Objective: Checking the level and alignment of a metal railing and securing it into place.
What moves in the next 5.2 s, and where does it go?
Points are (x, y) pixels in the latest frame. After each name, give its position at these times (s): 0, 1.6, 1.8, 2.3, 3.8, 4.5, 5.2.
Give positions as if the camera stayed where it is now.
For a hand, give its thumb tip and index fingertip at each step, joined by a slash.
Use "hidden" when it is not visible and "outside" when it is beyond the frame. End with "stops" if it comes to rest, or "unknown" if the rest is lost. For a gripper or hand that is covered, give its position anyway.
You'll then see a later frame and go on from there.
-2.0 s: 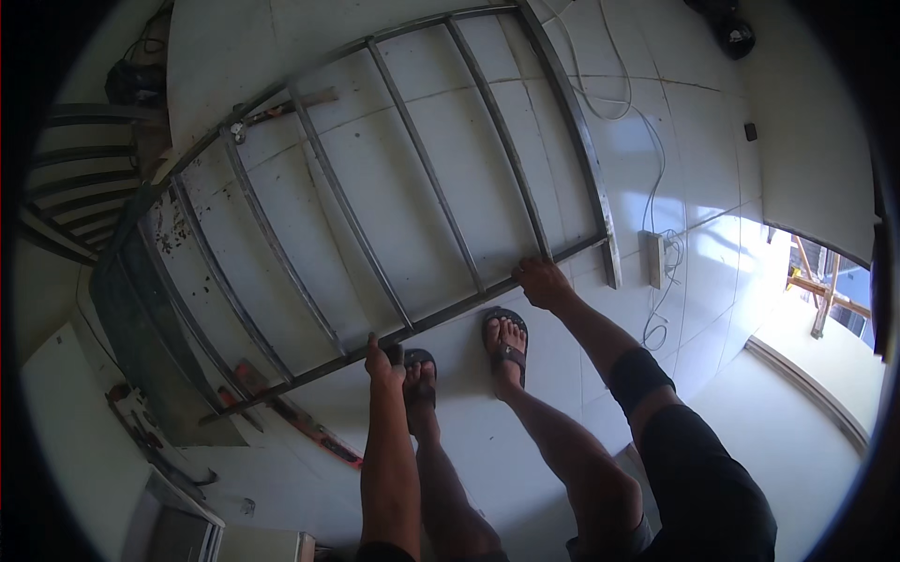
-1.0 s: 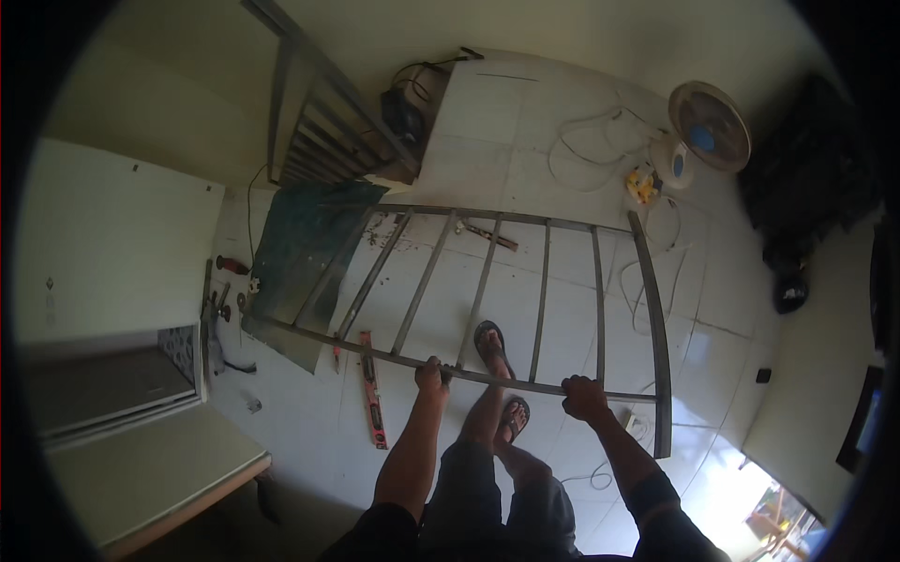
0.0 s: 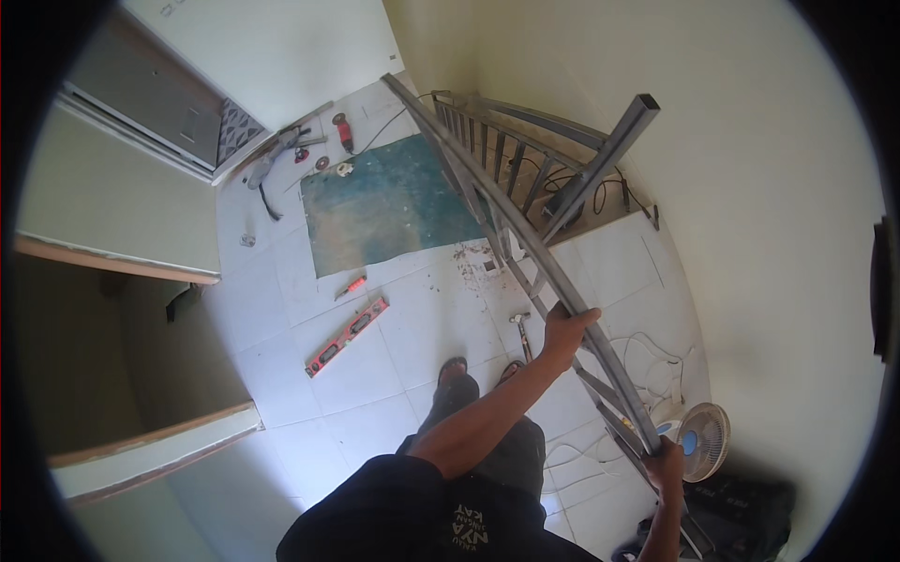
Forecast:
steel railing panel with square post: (534, 274) (411, 53) (412, 54) (410, 59) (425, 92) (431, 102) (444, 111)
left hand: (594, 312)/(585, 305) (427, 56)/(430, 66) (425, 58)/(429, 68) (425, 59)/(429, 68) (423, 73)/(425, 79) (406, 63)/(402, 76) (401, 61)/(398, 70)
right hand: (648, 454)/(654, 449) (466, 151)/(479, 153) (465, 148)/(477, 150) (466, 155)/(476, 157) (464, 173)/(476, 172) (431, 163)/(436, 162) (438, 145)/(442, 148)

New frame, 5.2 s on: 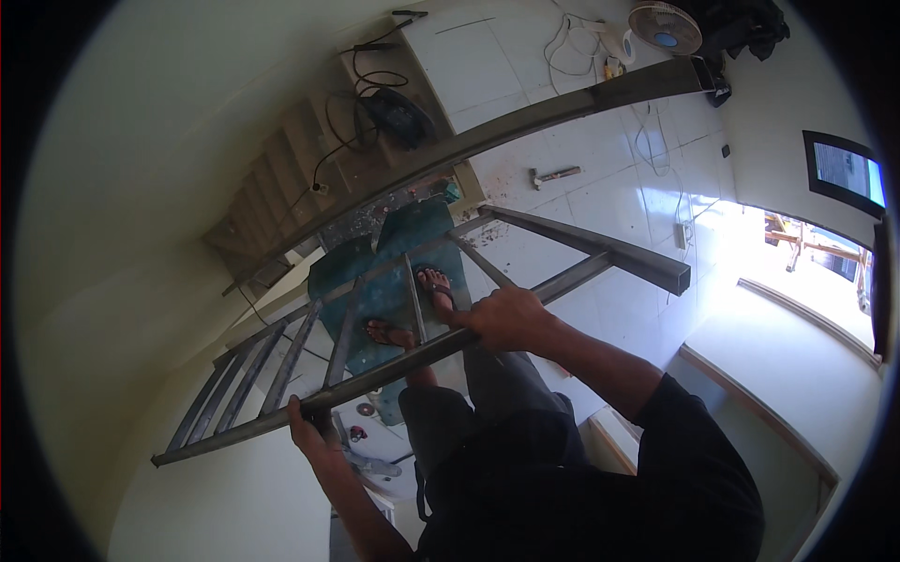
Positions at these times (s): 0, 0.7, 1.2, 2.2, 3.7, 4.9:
steel railing panel with square post: (380, 323) (338, 355) (289, 367) (310, 351) (396, 314) (459, 232)
left hand: (287, 400)/(301, 397) (298, 390)/(306, 390) (279, 393)/(293, 403) (289, 388)/(302, 405) (391, 312)/(378, 315) (349, 346)/(361, 339)
right hand: (483, 332)/(478, 324) (497, 323)/(495, 317) (505, 315)/(502, 309) (524, 312)/(521, 303) (458, 315)/(442, 300) (534, 216)/(510, 200)

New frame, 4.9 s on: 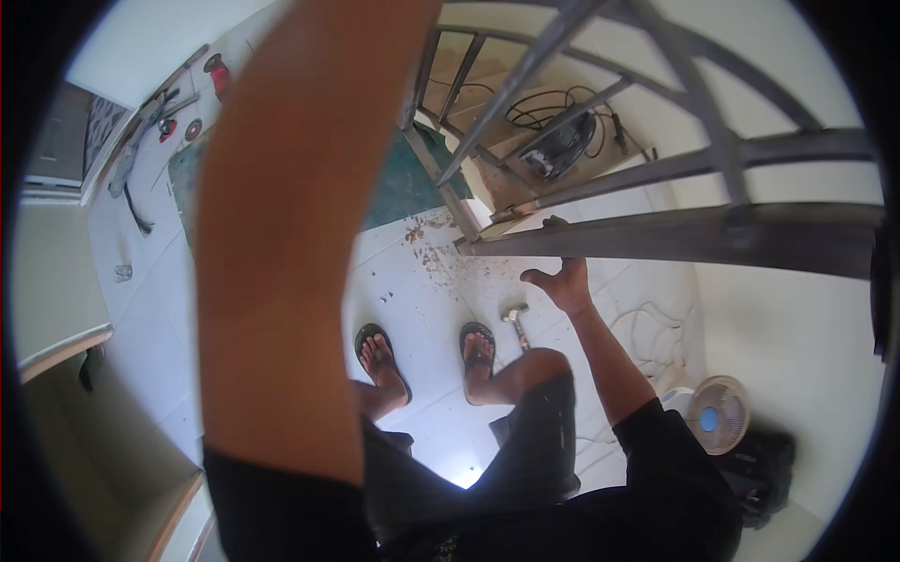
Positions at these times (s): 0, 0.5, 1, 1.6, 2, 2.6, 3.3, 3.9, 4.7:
steel railing panel with square post: (548, 91) (464, 116) (502, 175) (500, 166) (506, 170) (507, 175) (529, 202) stops
ball-peen hammer: (519, 327) (519, 327) (519, 327) (519, 327) (519, 327) (519, 327) (519, 327) (521, 331) (469, 276)
right hand: (523, 277)/(546, 227) (481, 234)/(487, 233) (482, 236)/(489, 229) (495, 232)/(505, 211) (483, 240)/(508, 219) (489, 247)/(503, 218) (508, 242)/(519, 226) (518, 351)/(529, 343) (474, 287)/(479, 282)

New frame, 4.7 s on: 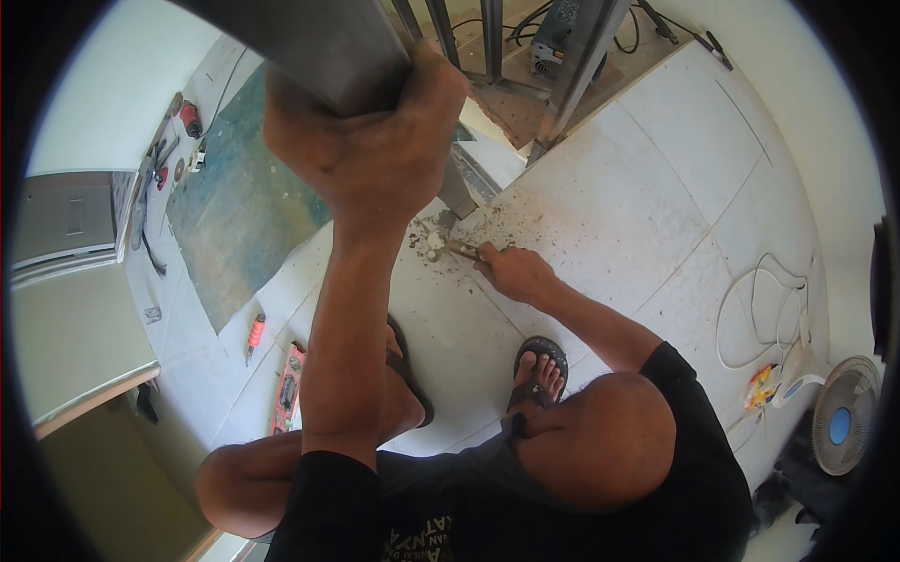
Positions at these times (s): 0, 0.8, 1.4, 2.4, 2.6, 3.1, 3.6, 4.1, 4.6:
steel railing panel with square post: (316, 42) (225, 55) (180, 10) hidden hidden hidden hidden hidden hidden
ball-peen hammer: (467, 251) (512, 283) (477, 263) hidden hidden hidden hidden hidden hidden
left hand: (416, 52)/(389, 40) (394, 49)/(369, 33) (407, 50)/(357, 30) unknown
right hand: (479, 268)/(491, 258) (484, 281)/(482, 293) (456, 253)/(451, 270) unknown

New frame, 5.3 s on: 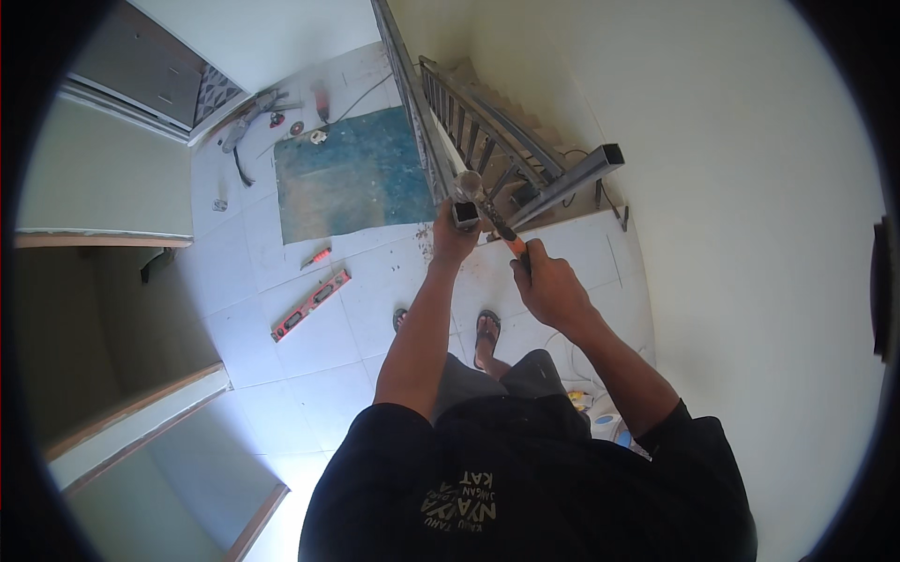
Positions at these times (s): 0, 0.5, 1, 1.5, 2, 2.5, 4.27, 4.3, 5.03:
steel railing panel with square post: (425, 129) (412, 129) (422, 119) (415, 100) stops
ball-peen hammer: (503, 232) (498, 237) (514, 253) (562, 314) (589, 387) (557, 325) (320, 371) (318, 374) hidden
left hand: (481, 220)/(461, 203) (473, 218)/(452, 203) (480, 217)/(462, 200) (433, 285)/(411, 270) (388, 411)/(388, 417) (411, 366)/(400, 359) (264, 454)/(268, 454) (263, 454)/(267, 454) (204, 388)/(206, 387)
right hand: (521, 268)/(532, 259) (514, 276)/(528, 265) (530, 290)/(544, 282) (567, 346)/(575, 338) (585, 403)/(590, 403) (557, 342)/(568, 345) (325, 389)/(336, 389) (322, 392)/(333, 393) (296, 453)/(309, 456)

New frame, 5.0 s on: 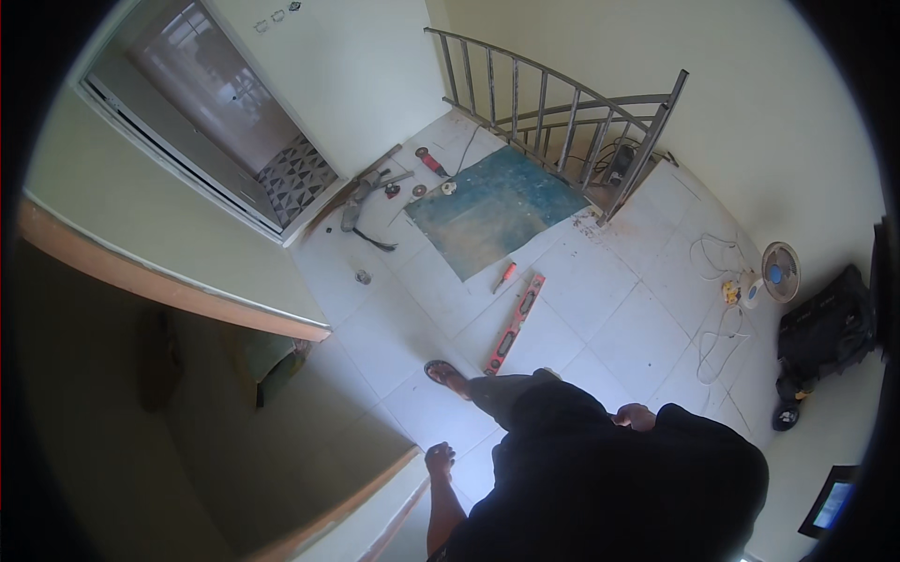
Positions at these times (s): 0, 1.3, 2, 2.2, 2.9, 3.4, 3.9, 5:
ball-peen hammer: hidden (433, 400) (453, 332) (475, 329) (482, 424) (478, 448) (478, 453) (510, 467)
left hand: (445, 444)/(444, 444) (319, 255)/(320, 259) (378, 210)/(377, 212) (392, 200)/(390, 202) (363, 297)/(362, 301) (391, 305)/(388, 308) (389, 314)/(386, 317) (415, 342)/(407, 341)
right hand: (609, 426)/(619, 424) (418, 400)/(417, 405) (433, 336)/(430, 345) (452, 336)/(447, 349) (466, 428)/(467, 436) (463, 451)/(463, 457) (466, 458)/(463, 462) (500, 472)/(499, 480)

